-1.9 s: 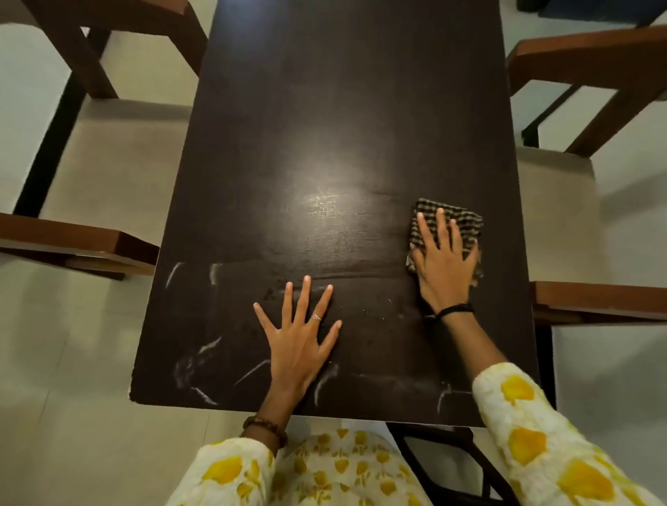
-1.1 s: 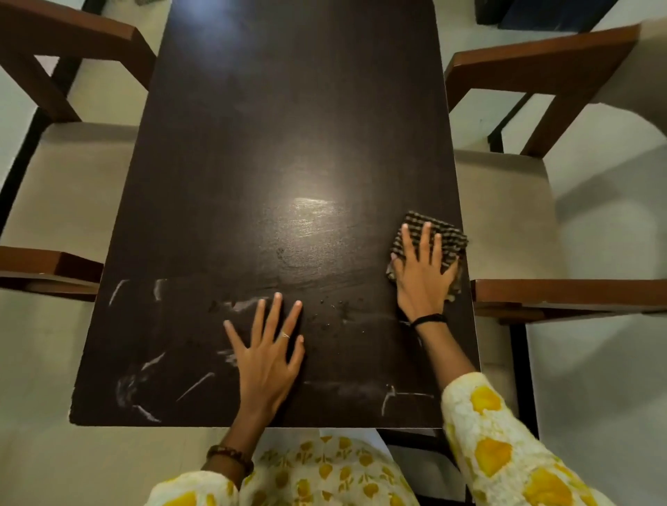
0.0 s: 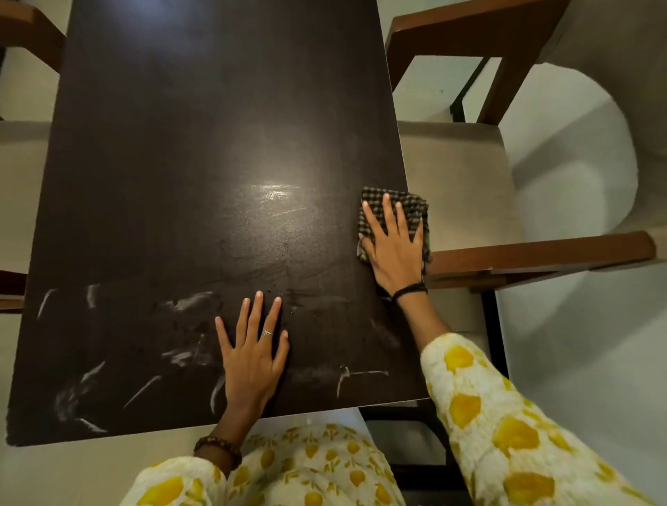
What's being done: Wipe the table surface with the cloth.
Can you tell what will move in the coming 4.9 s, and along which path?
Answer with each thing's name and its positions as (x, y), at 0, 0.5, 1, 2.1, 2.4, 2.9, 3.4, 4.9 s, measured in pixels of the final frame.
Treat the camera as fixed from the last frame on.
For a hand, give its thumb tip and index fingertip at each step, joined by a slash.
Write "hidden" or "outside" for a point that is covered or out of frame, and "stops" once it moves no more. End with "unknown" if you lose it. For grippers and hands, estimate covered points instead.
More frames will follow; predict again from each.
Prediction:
checkered cloth: (394, 225) (401, 295) (203, 292) (134, 290) (235, 297) (56, 289) (118, 283) (327, 288)
left hand: (283, 329)/(274, 299) (255, 351)/(249, 315) (155, 376)/(142, 341) (104, 384)/(84, 351) (48, 390)/(36, 361) (44, 387)/(22, 358) (41, 389)/(14, 360) (166, 427)/(133, 375)
right hand: (365, 237)/(368, 210) (369, 307)/(378, 274) (175, 329)/(169, 286) (112, 323)/(102, 286) (204, 315)/(218, 281) (21, 326)/(28, 289) (84, 312)/(102, 275) (298, 309)/(311, 275)

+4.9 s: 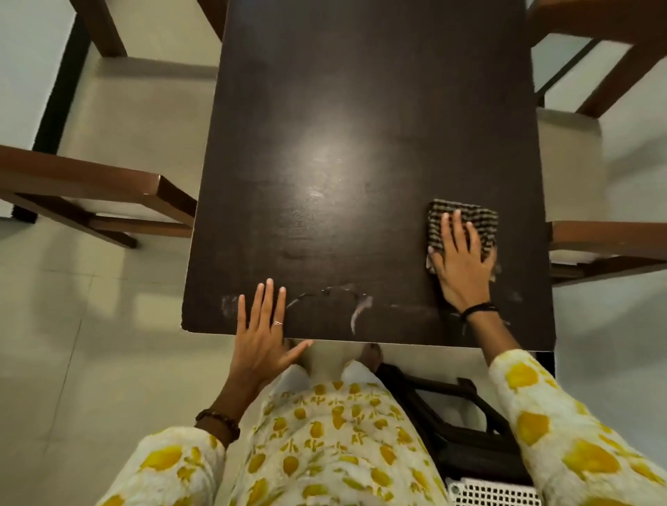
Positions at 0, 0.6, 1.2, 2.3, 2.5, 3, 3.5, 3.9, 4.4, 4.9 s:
checkered cloth: (462, 238) (485, 247) (485, 273) (532, 320) (535, 294) (408, 305) (459, 305) (331, 300) (344, 302) (398, 288)
left hand: (310, 337)/(280, 289) (391, 345)/(409, 320) (419, 348)/(445, 326) (419, 345)/(452, 331) (393, 343)/(418, 328) (323, 336)/(313, 295) (288, 333)/(275, 288) (287, 335)/(274, 290) (287, 333)/(276, 286) (240, 329)/(227, 278)
right hand: (430, 254)/(442, 226) (461, 265)/(464, 228) (461, 297)/(465, 258) (502, 333)/(510, 298) (505, 305)/(513, 274) (369, 327)/(387, 286) (425, 314)/(444, 284) (304, 329)/(305, 286) (306, 327)/(322, 283) (365, 298)/(381, 267)

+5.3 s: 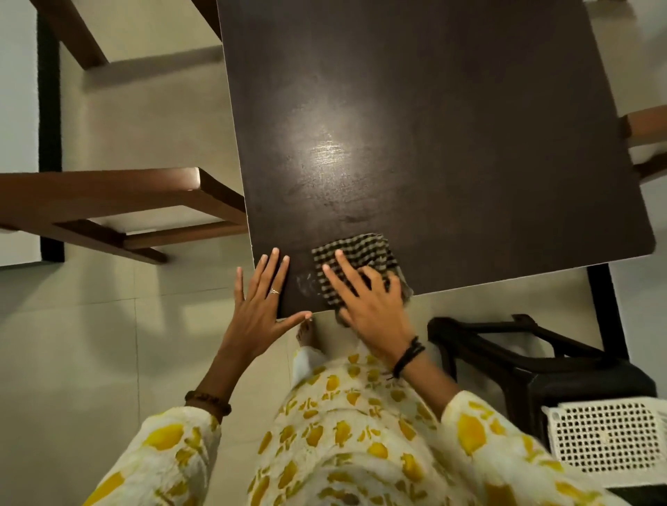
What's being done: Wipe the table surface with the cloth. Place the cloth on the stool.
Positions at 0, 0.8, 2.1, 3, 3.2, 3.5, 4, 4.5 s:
checkered cloth: (359, 272) (382, 275) (284, 320) (531, 307) (596, 380) (660, 453) outside (615, 447)
left hand: (310, 307)/(283, 258) (277, 316)/(256, 267) (249, 354)/(254, 313) (417, 299)/(434, 242) (544, 343)/(584, 344) outside (628, 454)/(662, 432) (553, 412)/(617, 409)
right hand: (340, 307)/(329, 266) (359, 295)/(359, 255) (264, 343)/(251, 314) (587, 310)/(551, 292) unknown

